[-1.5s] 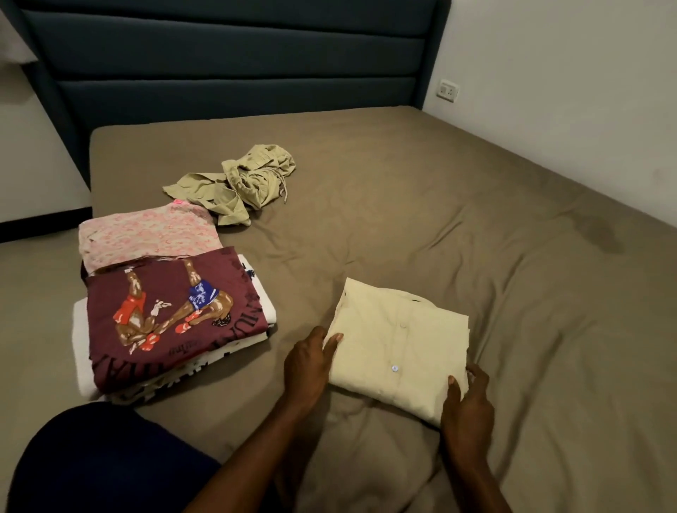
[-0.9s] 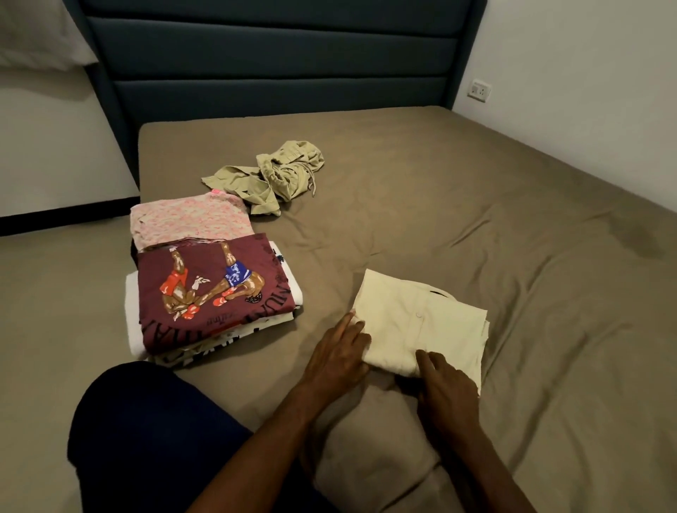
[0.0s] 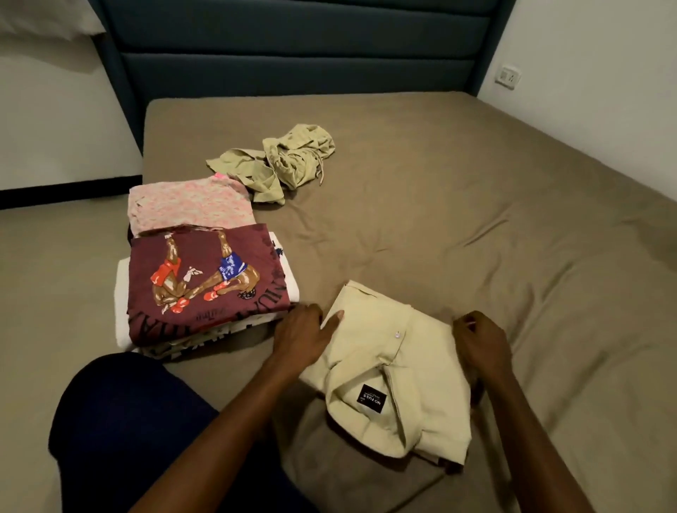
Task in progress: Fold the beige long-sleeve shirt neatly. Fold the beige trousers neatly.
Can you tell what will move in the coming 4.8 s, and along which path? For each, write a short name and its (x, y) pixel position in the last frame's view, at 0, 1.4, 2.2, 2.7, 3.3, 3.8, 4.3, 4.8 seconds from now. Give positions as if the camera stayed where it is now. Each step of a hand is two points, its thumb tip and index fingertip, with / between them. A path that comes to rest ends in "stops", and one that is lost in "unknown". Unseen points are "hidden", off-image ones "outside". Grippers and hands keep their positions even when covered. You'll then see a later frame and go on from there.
beige collared shirt: (394, 370) (217, 261) (210, 276) (223, 278) (198, 266) stops
beige cargo trousers: (280, 162) (280, 162) (280, 162) (280, 162) (276, 159) (310, 190) (335, 219) (340, 242)
left hand: (338, 312)/(319, 325) (124, 255)/(131, 256) (182, 255)/(163, 247) (178, 222)/(175, 234) (264, 181)/(258, 172) (343, 212)/(336, 181) (315, 235)/(297, 230) (316, 234)/(323, 242)
right hand: (458, 321)/(460, 331) (273, 240)/(275, 218) (229, 257)/(234, 234) (274, 214)/(277, 199) (288, 206)/(287, 200) (357, 293)/(349, 276) (420, 296)/(420, 295) (450, 302)/(433, 309)

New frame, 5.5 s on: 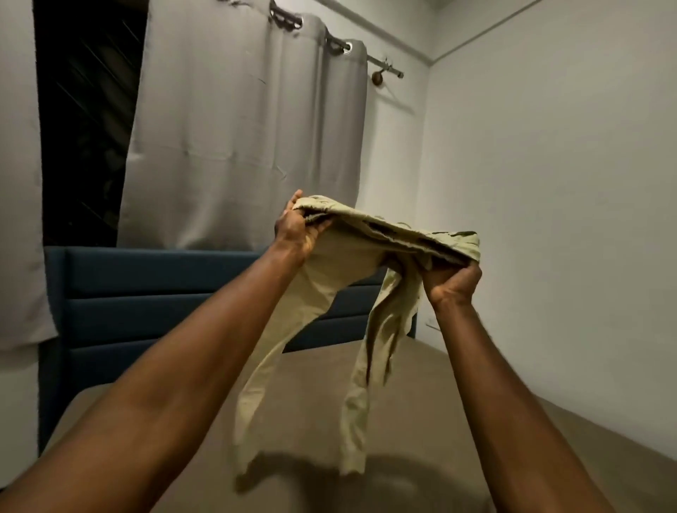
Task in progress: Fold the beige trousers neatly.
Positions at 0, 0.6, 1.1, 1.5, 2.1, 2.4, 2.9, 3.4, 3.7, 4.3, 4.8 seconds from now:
beige cargo trousers: (365, 264) outside outside outside (491, 488) outside outside outside outside outside outside
left hand: (307, 208)/(308, 196) outside outside (355, 454)/(372, 454) (352, 436)/(366, 444) outside unknown
right hand: (458, 246)/(443, 237) outside outside (567, 487)/(561, 480) outside/(665, 451) outside unknown

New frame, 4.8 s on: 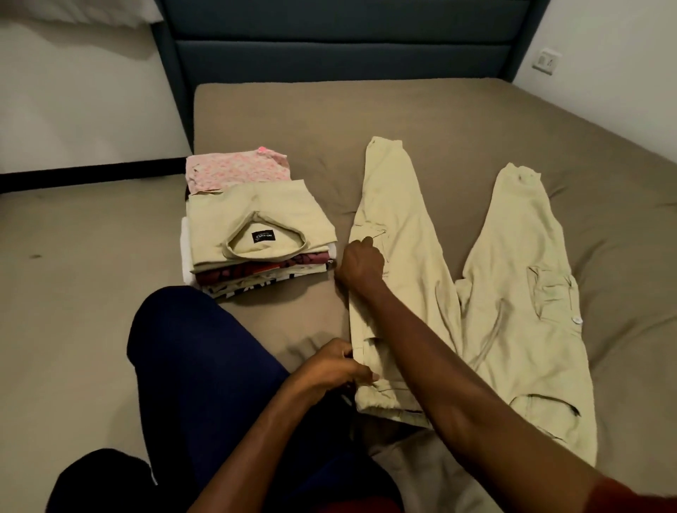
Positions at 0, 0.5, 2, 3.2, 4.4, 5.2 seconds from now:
beige cargo trousers: (460, 307) (498, 302) (521, 349) (512, 334) (512, 258) (508, 259)
left hand: (372, 382)/(371, 371) (507, 375)/(495, 345) (483, 493)/(475, 446) (463, 284)/(453, 307) (536, 190)/(532, 187) (511, 191)/(491, 192)
right hand: (342, 267)/(350, 257) (523, 218)/(518, 228) (581, 440)/(580, 439) (540, 294)/(556, 282) (550, 266)/(557, 273) (561, 264)/(563, 271)

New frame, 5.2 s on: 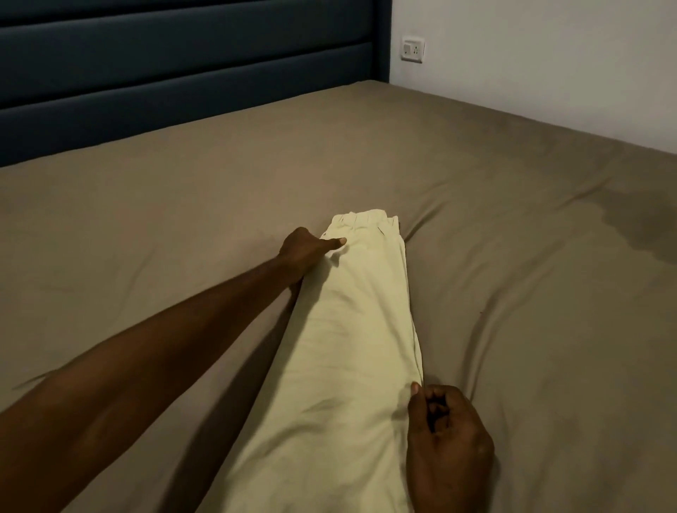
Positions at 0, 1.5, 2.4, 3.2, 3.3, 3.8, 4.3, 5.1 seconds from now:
beige cargo trousers: (341, 381) outside outside (294, 475) (285, 467) outside outside outside
left hand: (345, 240)/(313, 251) outside outside outside outside outside outside outside
right hand: (417, 387)/(420, 408) (401, 420)/(411, 404) unknown

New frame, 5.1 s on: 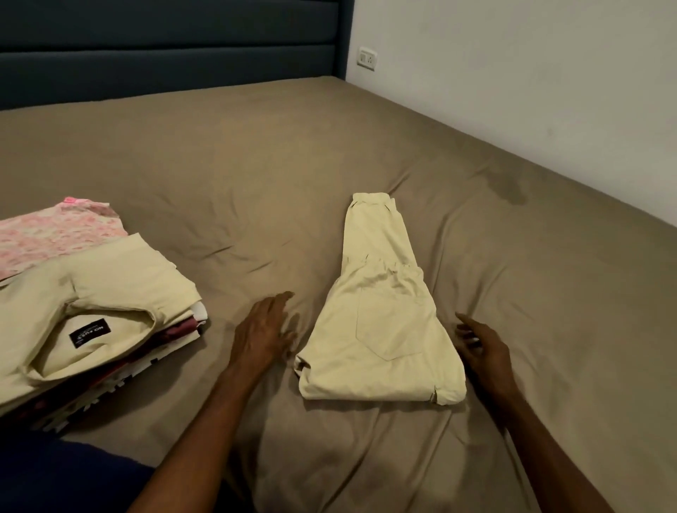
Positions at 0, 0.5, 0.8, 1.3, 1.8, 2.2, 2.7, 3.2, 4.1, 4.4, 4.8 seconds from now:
beige cargo trousers: (381, 317) (381, 313) (377, 294) (372, 265) (358, 304) (312, 339) (310, 342) (311, 341) (324, 335) (314, 312) (247, 253)
left hand: (294, 336)/(290, 299) (344, 307)/(356, 293) unknown
right hand: (456, 347)/(456, 321) (419, 310)/(410, 293) unknown

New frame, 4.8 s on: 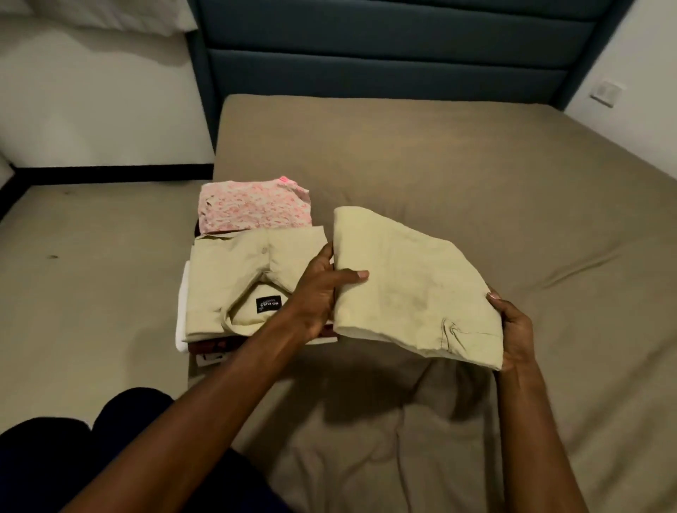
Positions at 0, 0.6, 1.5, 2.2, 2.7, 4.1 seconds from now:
beige collared shirt: (259, 280) (259, 280) (259, 280) (259, 280) (267, 286) (271, 243)
beige cargo trousers: (413, 288) (255, 180) (250, 205) stops
stack of folded shirts with maroon T-shirt: (227, 345) (227, 345) (227, 345) (227, 345) (280, 357) (285, 330)
left hand: (369, 280)/(359, 247) (206, 160)/(200, 157) (237, 193)/(213, 173) (184, 206)/(173, 203) (210, 268)/(186, 247) (203, 222)/(226, 234)
right hand: (487, 301)/(473, 285) (310, 183)/(310, 167) (256, 193)/(272, 178) (294, 179)/(303, 180) (311, 255)/(314, 243) (318, 219)/(305, 240)

